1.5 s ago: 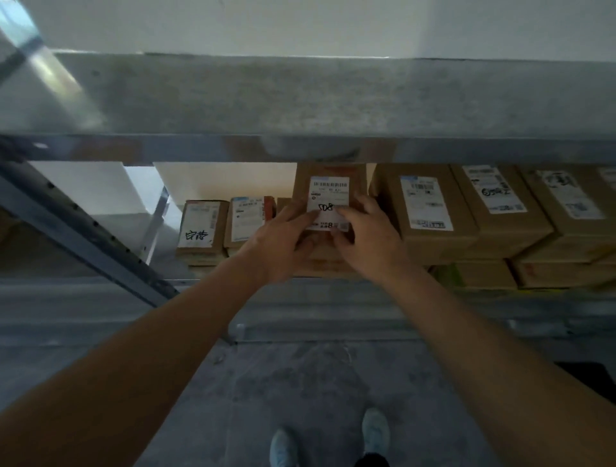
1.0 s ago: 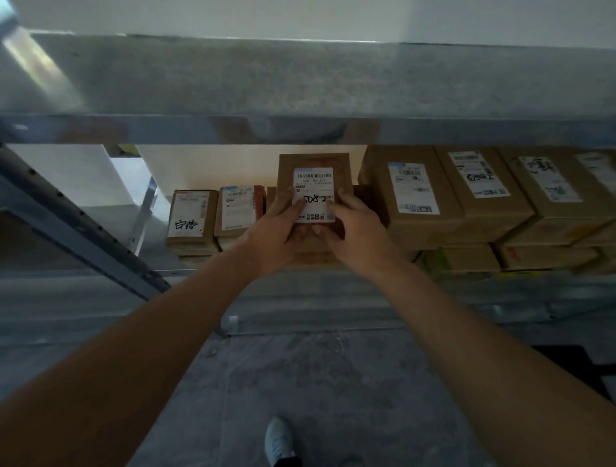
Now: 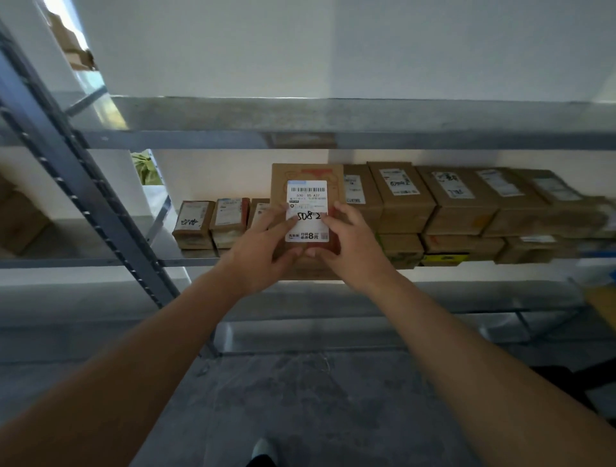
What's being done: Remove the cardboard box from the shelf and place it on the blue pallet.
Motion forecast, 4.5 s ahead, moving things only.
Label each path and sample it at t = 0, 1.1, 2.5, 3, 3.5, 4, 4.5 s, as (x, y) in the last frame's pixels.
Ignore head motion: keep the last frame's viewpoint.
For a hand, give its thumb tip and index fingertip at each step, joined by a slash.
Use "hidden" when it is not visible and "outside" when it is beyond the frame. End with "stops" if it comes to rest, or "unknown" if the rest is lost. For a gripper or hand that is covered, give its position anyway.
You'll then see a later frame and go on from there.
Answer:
cardboard box with red print and label marked 5082: (307, 216) (500, 258) outside outside outside outside outside
left hand: (299, 251)/(292, 216) (467, 285)/(479, 247) outside outside outside outside outside
right hand: (310, 252)/(324, 213) (478, 297)/(526, 271) outside outside outside outside outside

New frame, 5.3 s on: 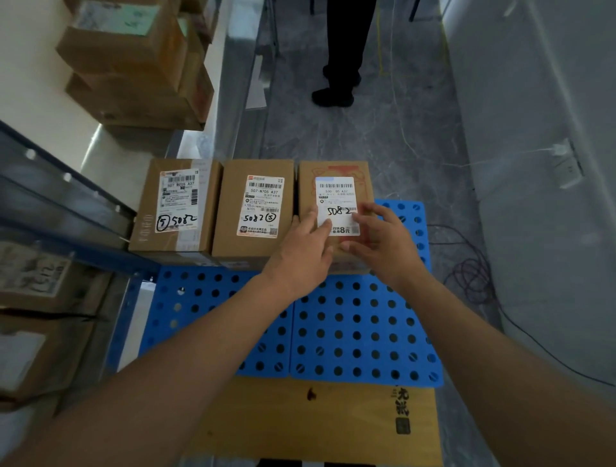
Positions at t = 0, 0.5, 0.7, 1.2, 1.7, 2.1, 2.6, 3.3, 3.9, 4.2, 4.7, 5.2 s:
left hand: (333, 247)/(327, 217) (308, 247)/(300, 217) (305, 252)/(300, 218) (301, 249)/(300, 219) (286, 235)/(290, 220) (285, 233)/(278, 200) (242, 263)/(223, 229) unknown
right hand: (345, 244)/(356, 214) (340, 243)/(350, 215) (340, 242)/(350, 213) (340, 238)/(350, 209) (336, 236)/(336, 213) (311, 233)/(321, 227) (262, 254)/(264, 212) outside unknown

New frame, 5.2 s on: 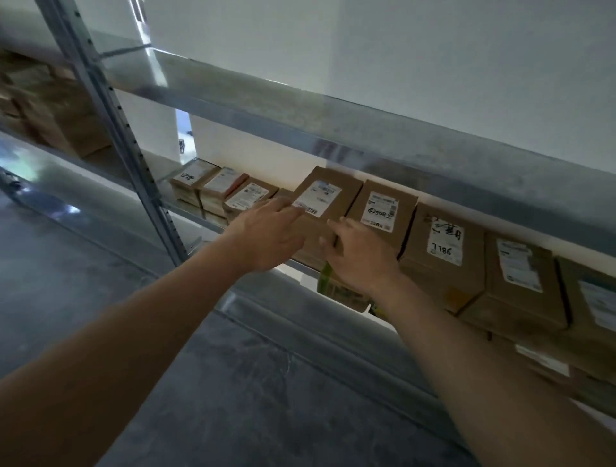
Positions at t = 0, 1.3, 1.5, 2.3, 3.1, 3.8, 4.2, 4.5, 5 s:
plain cardboard box with blue-and-white label: (319, 206) (311, 198) (308, 197) (275, 194) (266, 217) (339, 284) (487, 377) outside outside
left hand: (303, 233)/(304, 207) (295, 203)/(308, 188) (294, 203)/(304, 185) (257, 206)/(274, 186) (245, 235)/(263, 199) (305, 305)/(335, 250) (440, 393)/(482, 338) outside outside
right hand: (321, 236)/(328, 218) (304, 209)/(314, 200) (303, 206)/(314, 193) (260, 207)/(283, 192) (246, 243)/(288, 220) (307, 326)/(368, 301) (446, 420)/(545, 427) outside unknown

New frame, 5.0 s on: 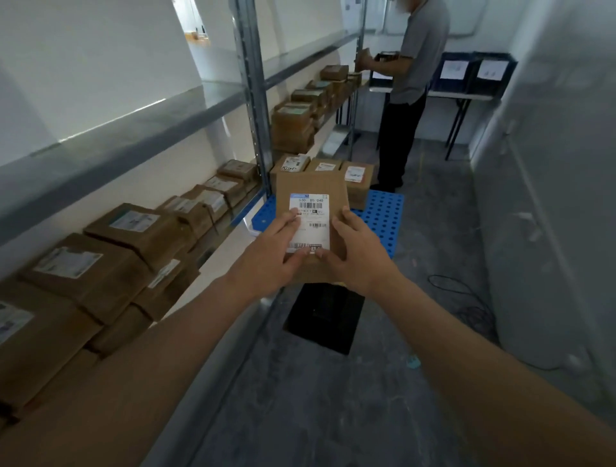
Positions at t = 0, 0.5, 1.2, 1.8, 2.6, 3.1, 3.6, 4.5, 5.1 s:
plain cardboard box with blue-and-white label: (311, 224) (381, 185) (396, 161) (397, 172) (390, 179) stops
left hand: (308, 247)/(295, 214) (376, 202)/(367, 177) (390, 170)/(385, 158) (394, 179)/(389, 170) (383, 186)/(381, 180) (380, 187)/(378, 179) (381, 186)/(379, 179) (368, 155)/(364, 157) (326, 147)/(319, 148)
right hand: (317, 250)/(337, 214) (385, 203)/(395, 183) (397, 170)/(407, 159) (400, 179)/(405, 173) (393, 188)/(398, 180) (392, 189)/(397, 182) (391, 188)/(397, 180) (381, 152)/(380, 156) (336, 139)/(335, 136)

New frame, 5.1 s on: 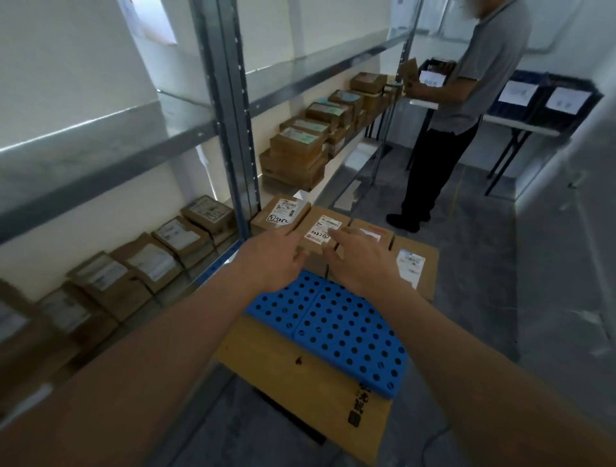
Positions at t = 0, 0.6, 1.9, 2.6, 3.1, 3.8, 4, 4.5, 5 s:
left hand: (308, 249)/(301, 240) (180, 288)/(164, 272) unknown
right hand: (326, 243)/(329, 228) (190, 272)/(193, 254) unknown

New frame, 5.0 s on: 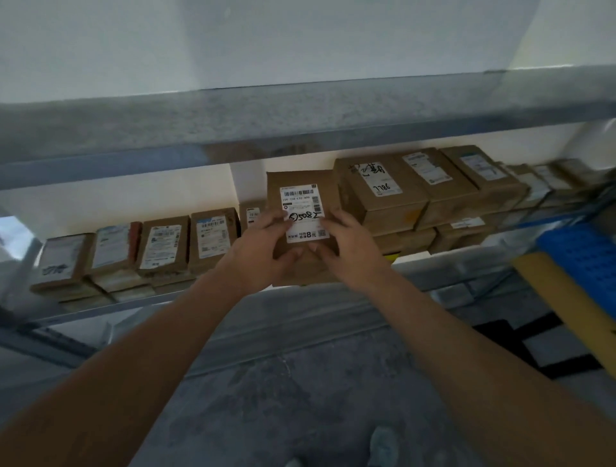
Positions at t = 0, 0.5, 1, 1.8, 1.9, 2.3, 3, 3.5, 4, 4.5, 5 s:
cardboard box with circled number and 5082 on label: (304, 222) (353, 230) (491, 244) outside outside outside outside (607, 228) (610, 226) (613, 227) (615, 225)
left hand: (299, 249)/(289, 219) (350, 265)/(339, 225) (503, 287)/(484, 240) outside outside outside outside (593, 227)/(602, 220) (590, 226)/(603, 218) (591, 226)/(606, 218) (596, 220)/(606, 214)
right hand: (313, 247)/(321, 223) (365, 267)/(378, 236) (523, 289)/(532, 252) outside outside outside outside (609, 236)/outside (607, 235)/outside (610, 235)/outside outside

